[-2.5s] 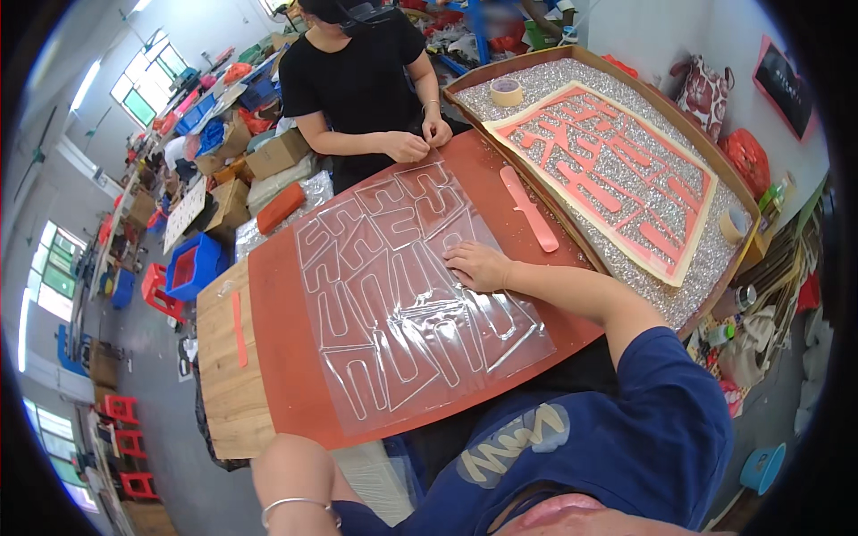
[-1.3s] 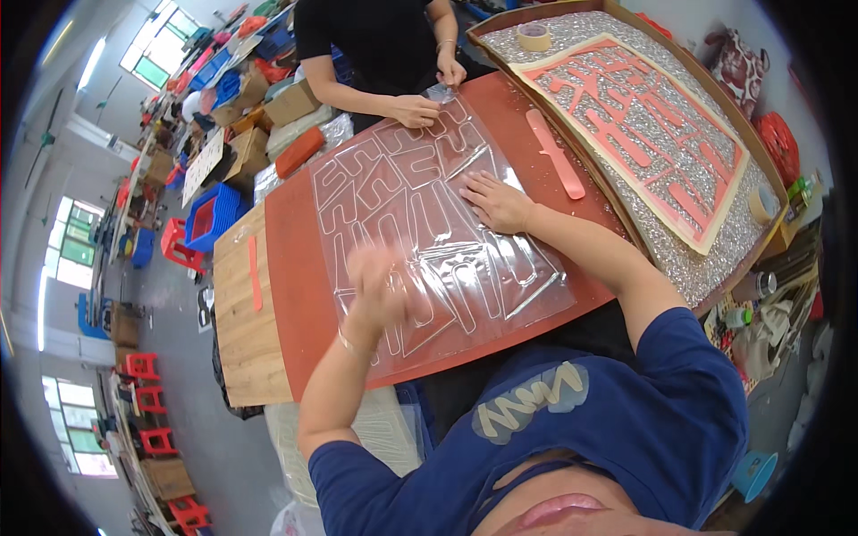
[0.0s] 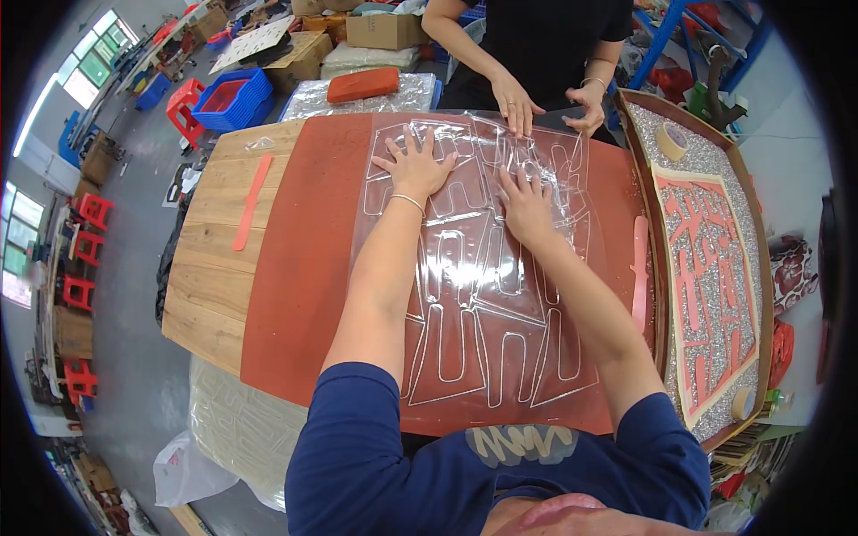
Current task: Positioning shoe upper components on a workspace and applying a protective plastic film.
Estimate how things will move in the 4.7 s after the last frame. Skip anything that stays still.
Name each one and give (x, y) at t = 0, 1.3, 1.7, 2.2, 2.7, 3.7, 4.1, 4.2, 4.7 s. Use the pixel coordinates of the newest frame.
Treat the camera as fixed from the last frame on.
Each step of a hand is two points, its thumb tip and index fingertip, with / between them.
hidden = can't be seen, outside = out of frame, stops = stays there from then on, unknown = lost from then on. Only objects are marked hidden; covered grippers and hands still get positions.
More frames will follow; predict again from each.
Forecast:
clear plastic film: (476, 255) (479, 255) (478, 265) (477, 277) (464, 284) (462, 319) (457, 347) (452, 359) (451, 384)
left hand: (454, 157)/(430, 132) (458, 152)/(460, 147) (437, 203)/(434, 203) (453, 150)/(451, 143) (387, 179)/(387, 167) (361, 329)/(362, 316) (361, 419)/(358, 405) (365, 445)/(361, 430) (325, 456)/(308, 443)
right hand: (505, 195)/(505, 170) (480, 263)/(475, 232) (529, 289)/(517, 267) (529, 326)/(520, 305) (525, 320)/(515, 301) (532, 410)/(519, 393) (528, 472)/(512, 464) (532, 487)/(517, 479) (515, 514)/(502, 508)

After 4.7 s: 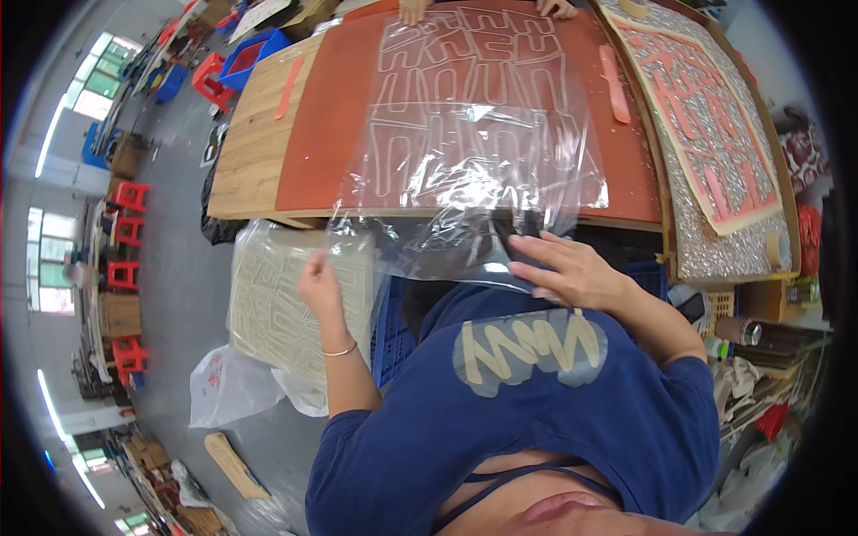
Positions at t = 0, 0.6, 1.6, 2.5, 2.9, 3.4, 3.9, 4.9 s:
clear plastic film: (463, 194) (466, 176) (333, 184) (276, 335) (156, 290) (120, 148) (234, 89) (205, 120)
left hand: (342, 259)/(327, 251) (485, 259)/(494, 225) (245, 304)/(247, 275) (188, 417)/(191, 412) (180, 454)/(185, 437) (192, 324)/(182, 309) (265, 256)/(214, 208) (198, 234)/(199, 232)
right hand: (535, 293)/(514, 266) (568, 119)/(547, 81) (564, 173)/(550, 147) (333, 439)/(320, 418) (212, 147)/(205, 144) outside outside (248, 23)/(235, 6)

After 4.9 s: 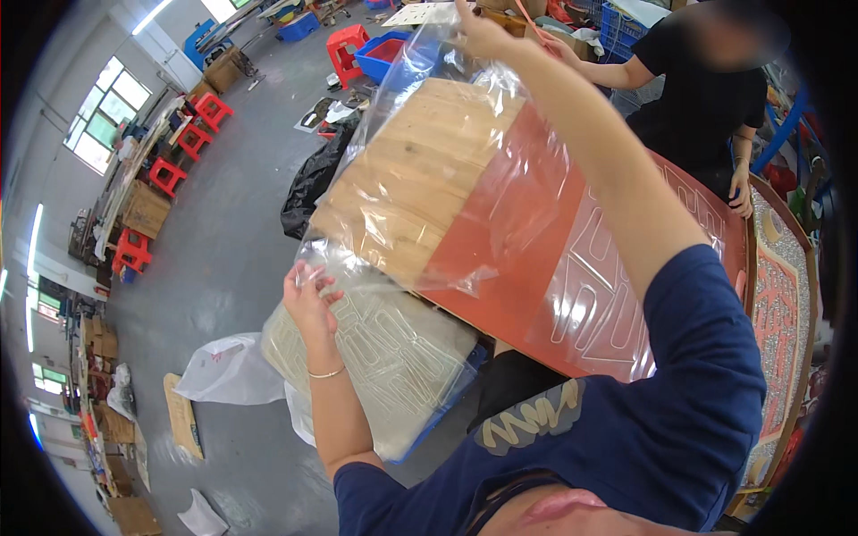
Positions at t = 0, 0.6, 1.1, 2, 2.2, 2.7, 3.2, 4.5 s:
clear plastic film: (429, 174) (445, 210) (464, 220) (538, 241) stops
pink stencil sheet with taped border: (778, 328) (778, 328) (778, 328) (778, 328) (770, 354) (787, 359) (771, 368) (779, 365)
left hand: (309, 266)/(307, 259) (343, 284)/(341, 281) (471, 175)/(459, 150) (607, 374)/(613, 352) (642, 379)/(649, 362) (686, 399)/(686, 390) (780, 388)/(789, 364) unknown
right hand: (469, 37)/(462, 5) (535, 121)/(517, 108) (678, 365)/(674, 355) (742, 435)/(747, 428) (749, 425)/(751, 421) unknown

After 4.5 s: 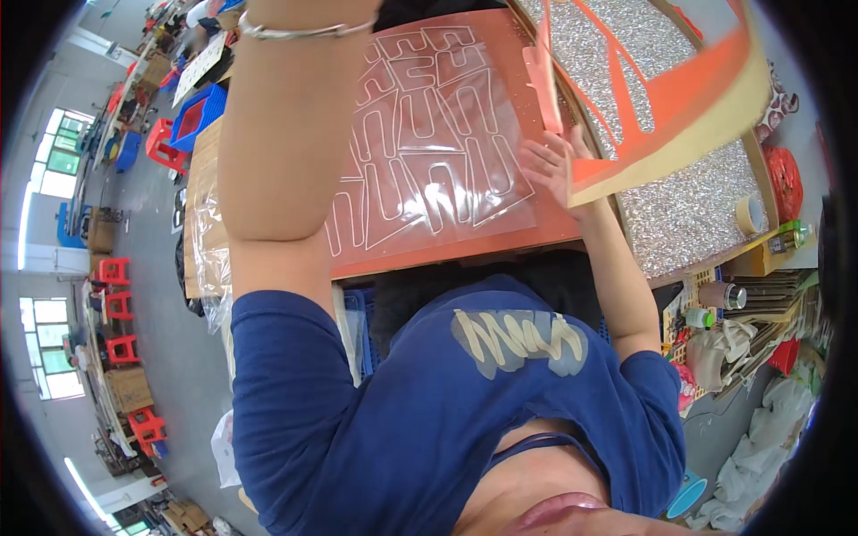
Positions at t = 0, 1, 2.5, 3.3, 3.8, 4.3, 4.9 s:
pink stencil sheet with taped border: (630, 87) (405, 143) (420, 170) (419, 173) (411, 171) stops
right hand: (574, 133)/(542, 134) (548, 169)/(546, 147) (570, 201)/(567, 189) (557, 211)/(550, 200) stops

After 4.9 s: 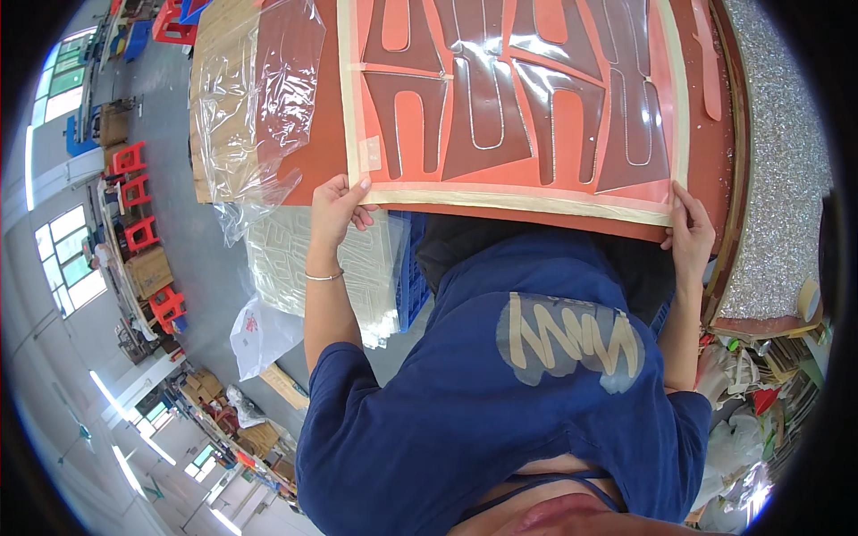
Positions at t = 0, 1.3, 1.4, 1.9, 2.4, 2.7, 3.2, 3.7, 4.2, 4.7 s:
pink stencil sheet with taped border: (512, 70) (509, 32) (510, 32) (515, 26) stops
long pink strip with side tabs: (708, 56) (708, 56) (708, 56) (721, 47) (691, 27) (654, 76) (648, 70) (644, 66) (650, 68) (652, 71)
left hand: (368, 178)/(365, 190) (398, 172)/(377, 168) (398, 165)/(374, 159) (418, 59)/(384, 28) (425, 55)/(405, 41) (580, 61)/(573, 17) (581, 29)/(577, 19) (590, 32)/(593, 23) (592, 37)/(598, 21) (589, 31)/(593, 6)
right hand: (678, 202)/(674, 183) (507, 64)/(509, 0) (454, 92)/(443, 32) (674, 30)/(678, 26) (684, 31)/(688, 20) (631, 47)/(626, 23) (621, 41)/(610, 22) stops

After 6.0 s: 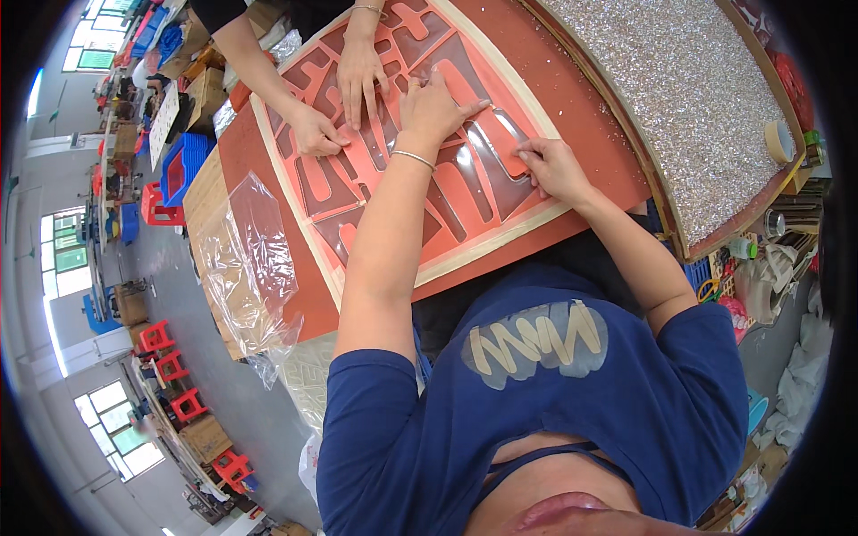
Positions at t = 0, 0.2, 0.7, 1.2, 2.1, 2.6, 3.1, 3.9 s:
left hand: (487, 107)/(431, 70) (485, 100)/(431, 70) (487, 108)/(432, 72) (489, 115)/(435, 71) (480, 124)/(445, 89) (495, 175)/(474, 145) (432, 190)/(411, 167) (339, 220)/(331, 214)
right hand: (523, 155)/(516, 156) (526, 143)/(516, 146) (522, 154)/(515, 158) (520, 157)/(514, 160) (482, 113)/(467, 95) (456, 78)/(450, 78) (478, 132)/(474, 123) (389, 260)/(366, 213)

